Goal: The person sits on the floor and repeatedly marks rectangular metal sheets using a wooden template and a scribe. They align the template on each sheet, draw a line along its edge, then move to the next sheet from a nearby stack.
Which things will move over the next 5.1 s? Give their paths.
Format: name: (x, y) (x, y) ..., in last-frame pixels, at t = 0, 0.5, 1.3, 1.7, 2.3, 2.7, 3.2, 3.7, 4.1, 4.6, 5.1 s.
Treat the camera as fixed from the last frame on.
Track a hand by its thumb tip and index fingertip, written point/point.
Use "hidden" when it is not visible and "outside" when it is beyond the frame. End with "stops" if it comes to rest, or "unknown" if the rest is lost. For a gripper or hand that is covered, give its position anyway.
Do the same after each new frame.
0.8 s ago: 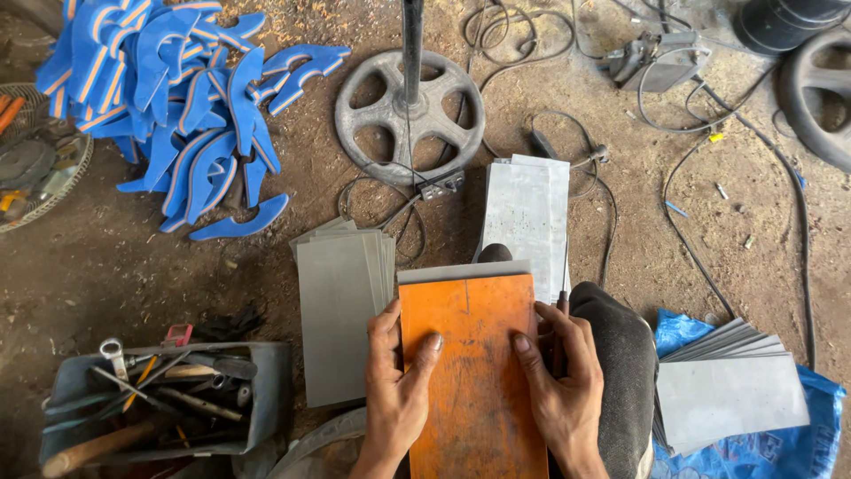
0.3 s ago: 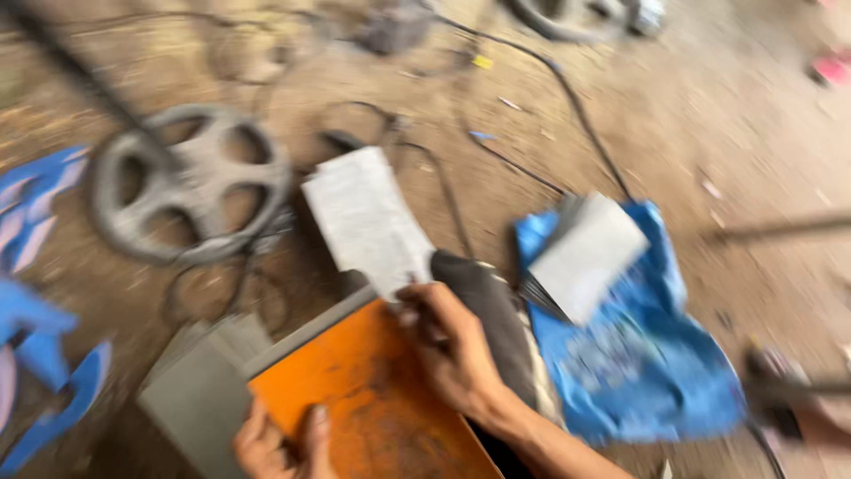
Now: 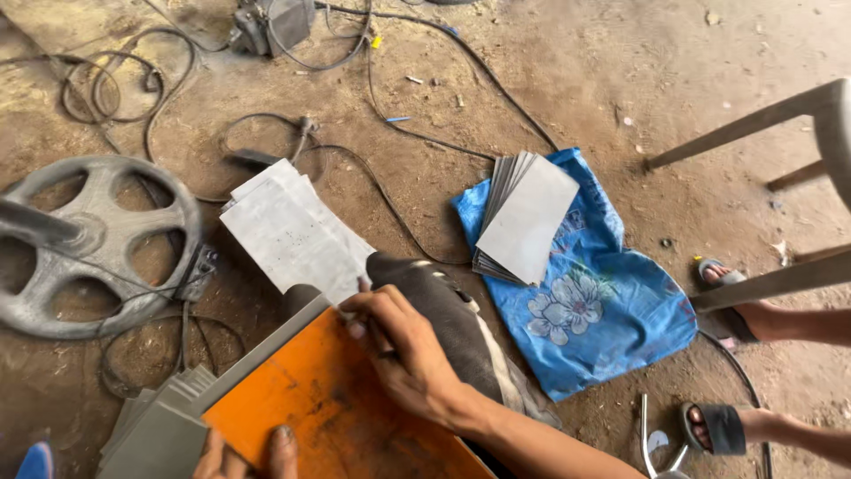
orange wooden template: (339, 412) (322, 478) outside outside outside outside outside outside outside (321, 465) (389, 332)
grey rectangular metal sheet: (262, 353) (235, 408) outside outside outside outside outside (190, 467) (204, 434) (261, 327) (502, 264)
dark-handled metal scribe: (378, 333) (371, 329) (196, 476) outside (191, 472) (192, 470) (185, 467) (107, 475) (185, 426) (347, 259) (544, 271)
left hand: (282, 430)/(239, 397) outside outside outside outside outside outside outside outside outside (326, 435)/(331, 392)
right hand: (370, 330)/(352, 310) (351, 345)/(347, 316) outside outside outside outside outside outside (170, 471)/(152, 442) (327, 303)/(326, 281) (492, 242)/(496, 235)

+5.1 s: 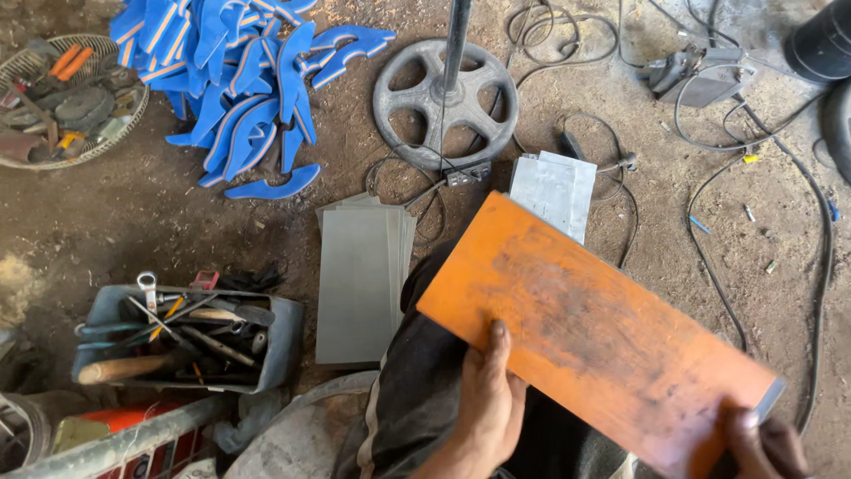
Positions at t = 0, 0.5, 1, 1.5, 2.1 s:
orange wooden template: (592, 333) (606, 396) (627, 400) (660, 412) (641, 410)
grey rectangular metal sheet: (770, 398) (713, 349) (667, 309) (706, 328) (688, 322)
dark-handled metal scribe: (778, 452) (703, 395) (728, 401) (755, 425) (740, 428)
left hand: (499, 333)/(510, 317) (593, 346)/(565, 285) (601, 358)/(576, 304) (641, 373)/(615, 313) (621, 366)/(598, 310)
right hand: (757, 377)/(757, 378) (676, 373)/(705, 358) (688, 393)/(733, 375) (717, 412)/(761, 398) (706, 408)/(749, 395)

